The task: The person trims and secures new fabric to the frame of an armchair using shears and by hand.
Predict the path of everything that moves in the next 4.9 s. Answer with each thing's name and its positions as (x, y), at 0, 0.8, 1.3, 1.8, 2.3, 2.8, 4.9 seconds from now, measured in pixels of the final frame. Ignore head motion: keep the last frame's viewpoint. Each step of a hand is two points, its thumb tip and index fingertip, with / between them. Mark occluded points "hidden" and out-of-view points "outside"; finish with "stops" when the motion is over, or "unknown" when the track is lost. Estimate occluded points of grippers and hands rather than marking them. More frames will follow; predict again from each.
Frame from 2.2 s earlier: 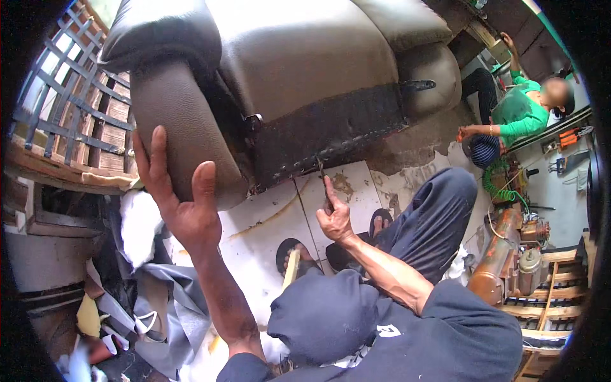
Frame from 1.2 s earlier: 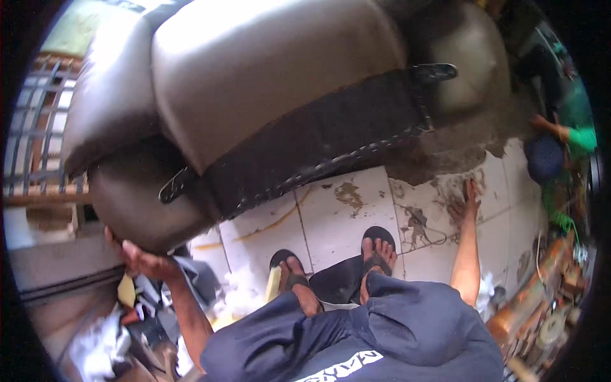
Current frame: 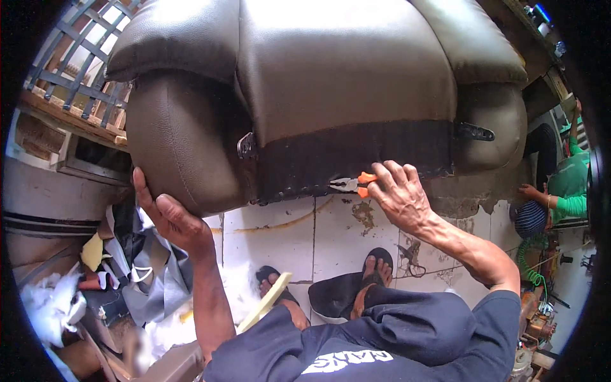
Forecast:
orange-handled pliers: (361, 184) (354, 199) (343, 220) (348, 185) (343, 197) (340, 193) (303, 209)
left hand: (154, 206)/(136, 170) (154, 202)/(134, 172) (157, 197)/(138, 168) (157, 202)/(137, 171) (154, 204)/(134, 174) (159, 210)/(136, 179) (206, 367)/(100, 252)
right hand: (380, 195)/(376, 184) (366, 218)/(357, 213) (348, 226)/(341, 214) (369, 195)/(367, 183) (352, 214)/(342, 209) (356, 203)/(353, 189) (323, 225)/(315, 208)

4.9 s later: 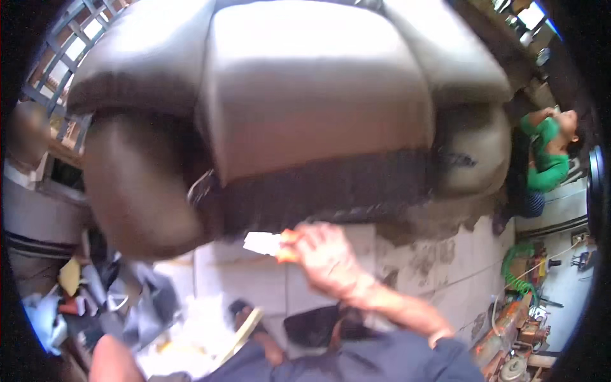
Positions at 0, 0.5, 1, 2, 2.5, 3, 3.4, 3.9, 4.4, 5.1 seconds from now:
orange-handled pliers: (282, 245) (287, 234) (288, 231) (324, 234) (325, 225) (338, 231) (338, 231) (337, 225) (339, 220) (308, 230)
left hand: outside/(70, 325) (106, 203)/(93, 160) (145, 191)/(117, 156) (151, 187)/(124, 153) (152, 190)/(125, 154) (152, 187)/(124, 153) (153, 191)/(124, 157) (152, 180)/(124, 150) (161, 189)/(132, 160) (158, 187)/(130, 159)
right hand: (302, 262)/(294, 245) (311, 246)/(305, 233) (312, 237)/(305, 222) (327, 251)/(344, 242) (341, 223)/(330, 215) (339, 249)/(357, 239) (351, 243)/(358, 228) (355, 230)/(353, 218) (360, 217)/(350, 210) (321, 242)/(324, 225)

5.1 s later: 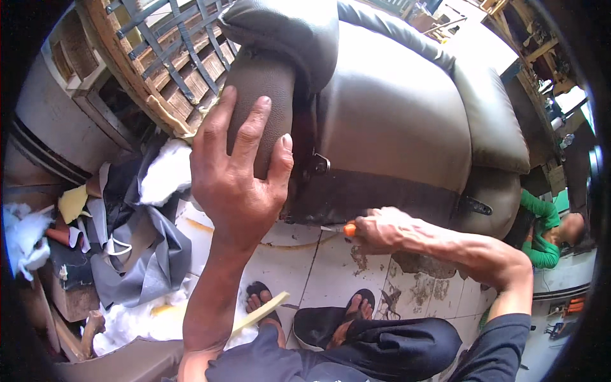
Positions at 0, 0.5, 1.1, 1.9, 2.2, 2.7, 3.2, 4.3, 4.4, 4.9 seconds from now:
orange-handled pliers: (348, 229) (348, 224) (341, 234) (341, 220) (298, 292) (329, 231) (307, 263) (341, 227) (342, 226) (337, 246)
left hand: (279, 142)/(270, 104) (284, 142)/(274, 105) (282, 148)/(272, 113) (283, 149)/(274, 117) (293, 156)/(282, 126) (295, 155)/(286, 127) (293, 154)/(284, 129) (292, 153)/(283, 129) (291, 151)/(284, 128) (288, 153)/(278, 129)
right hand: (359, 241)/(362, 228) (364, 231)/(362, 220) (363, 241)/(361, 229) (358, 231)/(362, 232) (310, 301)/(313, 299) (336, 248)/(338, 237) (300, 279)/(303, 282) (353, 239)/(355, 232) (359, 231)/(360, 227) (353, 249)/(345, 236)

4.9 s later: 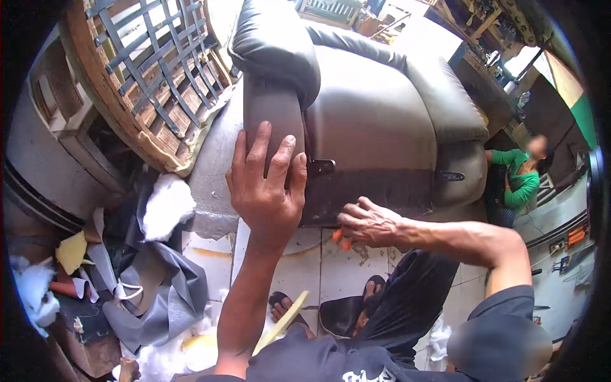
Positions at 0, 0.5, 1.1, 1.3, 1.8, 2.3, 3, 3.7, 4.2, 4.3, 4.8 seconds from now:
orange-handled pliers: (341, 239) (351, 219) (350, 223) (338, 208) (335, 205) (348, 217) (345, 202) (337, 216) (336, 220) (329, 256) (325, 254)
left hand: (299, 160)/(290, 142) (299, 159)/(291, 141) (301, 158)/(295, 141) (299, 158)/(294, 140) (303, 159)/(297, 143) (303, 160)/(301, 144) (298, 159)/(297, 145) (289, 155)/(290, 145) (278, 159)/(280, 147) (281, 156)/(281, 144) (269, 165)/(269, 149)
right hand: (356, 237)/(346, 228) (368, 224)/(360, 221) (369, 231)/(374, 225) (356, 214)/(352, 208) (350, 207)/(351, 199) (361, 219)/(358, 218) (363, 205)/(359, 196) (351, 219)/(351, 216) (347, 230)/(349, 230) (333, 266)/(342, 272) (329, 265)/(326, 261)

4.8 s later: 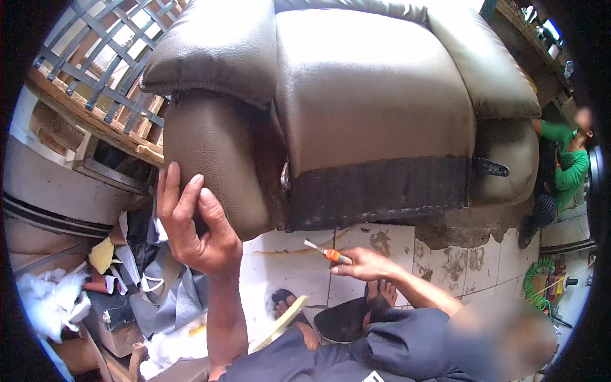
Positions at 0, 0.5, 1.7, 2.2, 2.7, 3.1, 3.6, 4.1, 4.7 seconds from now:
orange-handled pliers: (331, 255) (345, 245) (320, 240) (319, 232) (319, 217) (340, 259) (310, 236) (318, 225) (314, 241)
upholstery fabric flap with black edge strip: (378, 189) (378, 189) (378, 189) (378, 189) (338, 182) (328, 210) stops
left hand: (202, 194)/(197, 178) (209, 184)/(204, 168) (217, 189)/(210, 178) stops
right hand: (332, 270)/(334, 261) (342, 258)/(351, 255) (323, 249)/(341, 245) (344, 233)/(342, 218) (345, 213)/(332, 206) (356, 268)/(360, 253) (318, 245)/(336, 237) (343, 227)/(335, 215) (320, 253)/(334, 242)

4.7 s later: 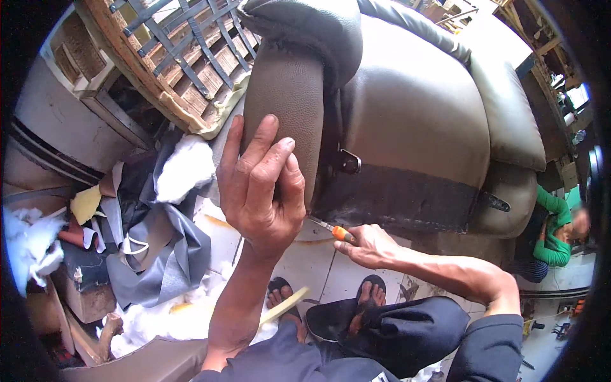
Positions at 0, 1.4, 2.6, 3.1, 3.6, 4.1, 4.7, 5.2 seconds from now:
orange-handled pliers: (338, 232) (345, 226) (340, 289) (343, 289) (349, 292) stops
dark metal shears: (409, 289) (409, 289) (409, 289) (409, 289) (409, 289) (409, 289) (409, 289) (405, 304)
upholstery fabric flap with black edge strip: (399, 198) (399, 198) (433, 193) (420, 189) (403, 191) (398, 183) (385, 191) (377, 185)
left hand: (288, 157)/(287, 143) (287, 161)/(286, 147) (417, 195)/(412, 187) (376, 175)/(381, 164) (346, 157)/(339, 152) (325, 176)/(321, 167) (310, 177)/(302, 175) (297, 159)/(293, 156)
right hand: (336, 246)/(346, 238) (361, 228)/(355, 218) (344, 298)/(348, 293) (343, 292)/(343, 281) (335, 181)/(349, 150) (358, 178)/(359, 166) (350, 207)/(348, 189) (399, 317)/(401, 308)

